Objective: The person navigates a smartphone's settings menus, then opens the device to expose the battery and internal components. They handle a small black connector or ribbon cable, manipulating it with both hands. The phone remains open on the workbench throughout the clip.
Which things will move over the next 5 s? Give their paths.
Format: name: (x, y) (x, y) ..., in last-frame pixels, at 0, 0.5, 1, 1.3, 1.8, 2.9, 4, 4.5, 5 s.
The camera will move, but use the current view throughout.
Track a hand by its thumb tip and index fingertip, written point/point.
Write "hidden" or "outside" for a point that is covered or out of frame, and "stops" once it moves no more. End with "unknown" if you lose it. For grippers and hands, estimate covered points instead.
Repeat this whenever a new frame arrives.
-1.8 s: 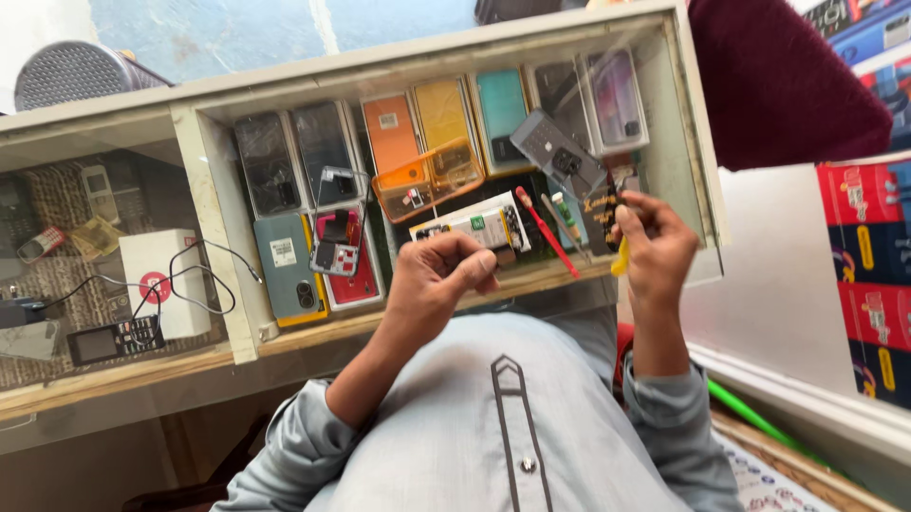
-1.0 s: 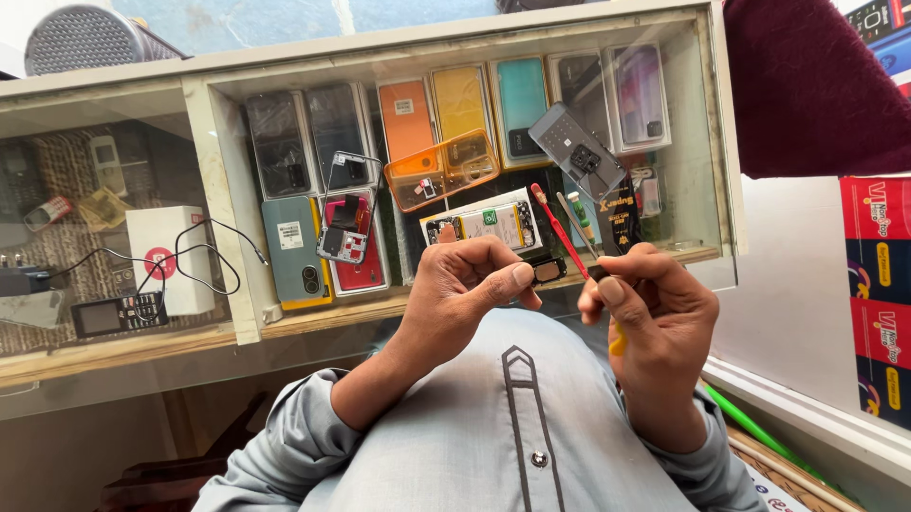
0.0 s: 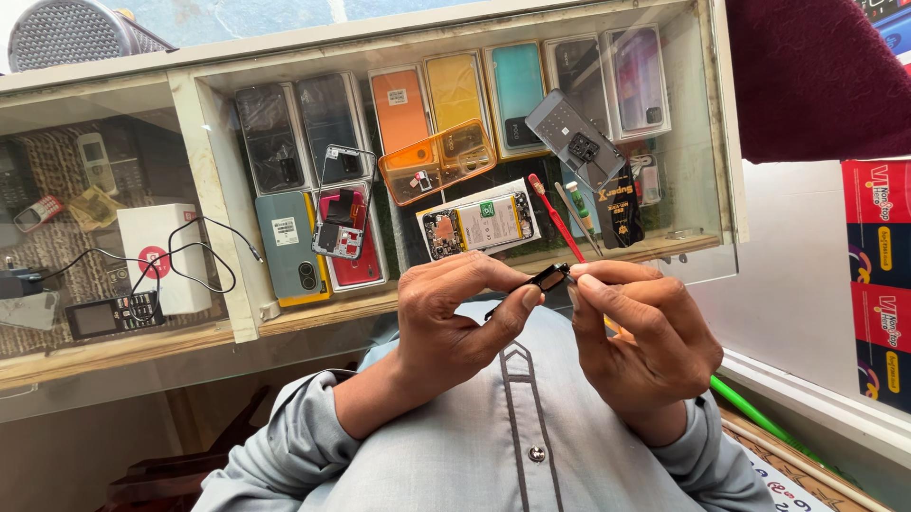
small black phone speaker module: (547, 280) (547, 273) (530, 276) (527, 278) (526, 282) (542, 278) (534, 276) (537, 277) (545, 284)
left hand: (539, 291)/(528, 289) (541, 287)/(540, 273) (539, 284)/(543, 265) (537, 286)/(541, 270) (537, 285)/(538, 268) (540, 290)/(544, 269) (541, 285)/(543, 269) (544, 285)/(546, 269) (546, 296)/(548, 277)

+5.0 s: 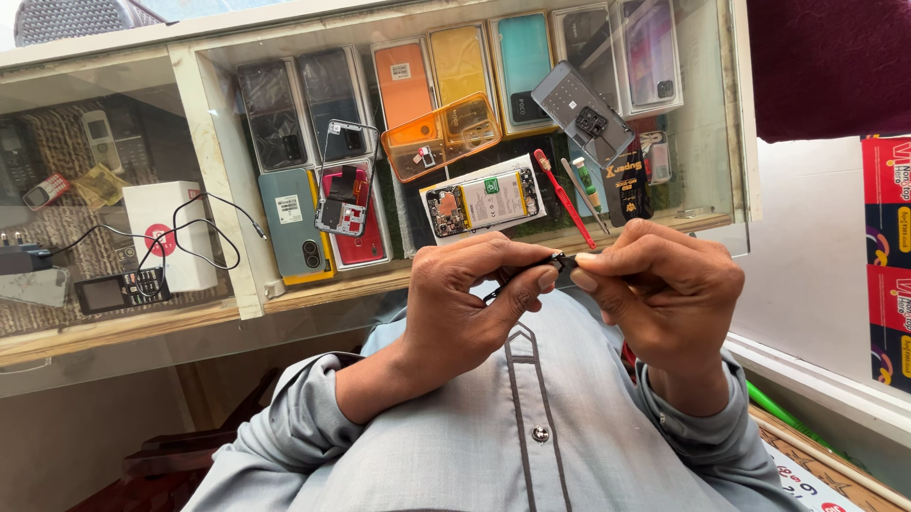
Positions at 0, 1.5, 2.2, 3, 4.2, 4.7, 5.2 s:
small black phone speaker module: (551, 265) (546, 257) (557, 261) (561, 259) (546, 227) (581, 238) (578, 235)
left hand: (551, 277)/(554, 257) (546, 267)/(551, 251) (551, 275)/(555, 257) (551, 271)/(558, 255) (518, 231)/(516, 224) (539, 249)/(548, 236) (538, 249)/(551, 240)
right hand: (577, 270)/(589, 261) (567, 264)/(582, 260) (581, 272)/(587, 265) (585, 264)/(592, 258) (603, 267)/(599, 267) (578, 252)/(585, 259) (577, 250)/(587, 257)

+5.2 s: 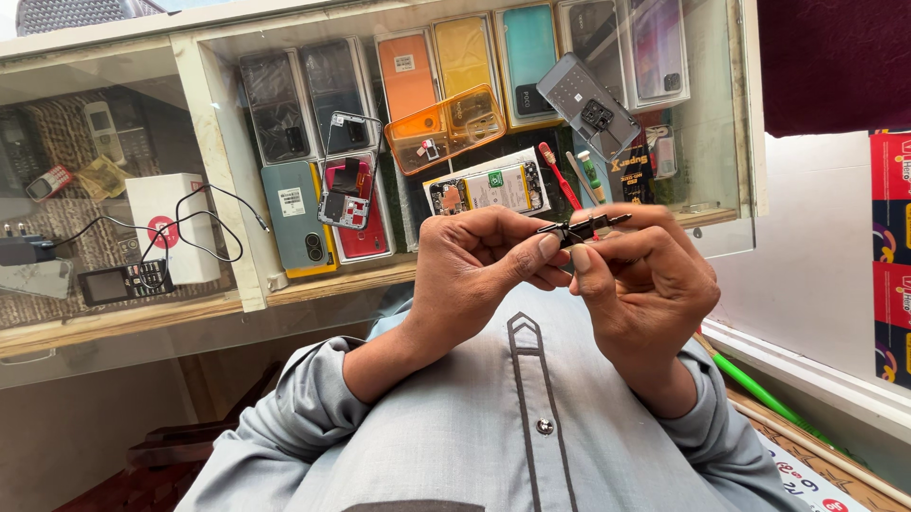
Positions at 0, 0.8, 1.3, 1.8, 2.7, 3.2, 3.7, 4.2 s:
small black phone speaker module: (584, 228) (587, 229) (579, 233) (576, 238) (574, 240) (572, 240) (569, 240) (557, 230)
right hand: (583, 243)/(593, 250) (574, 248)/(588, 248) (576, 245)/(586, 257) (576, 247)/(586, 260) (582, 249)/(592, 264) (582, 246)/(597, 268) (580, 247)/(594, 263) (591, 244)/(606, 243)

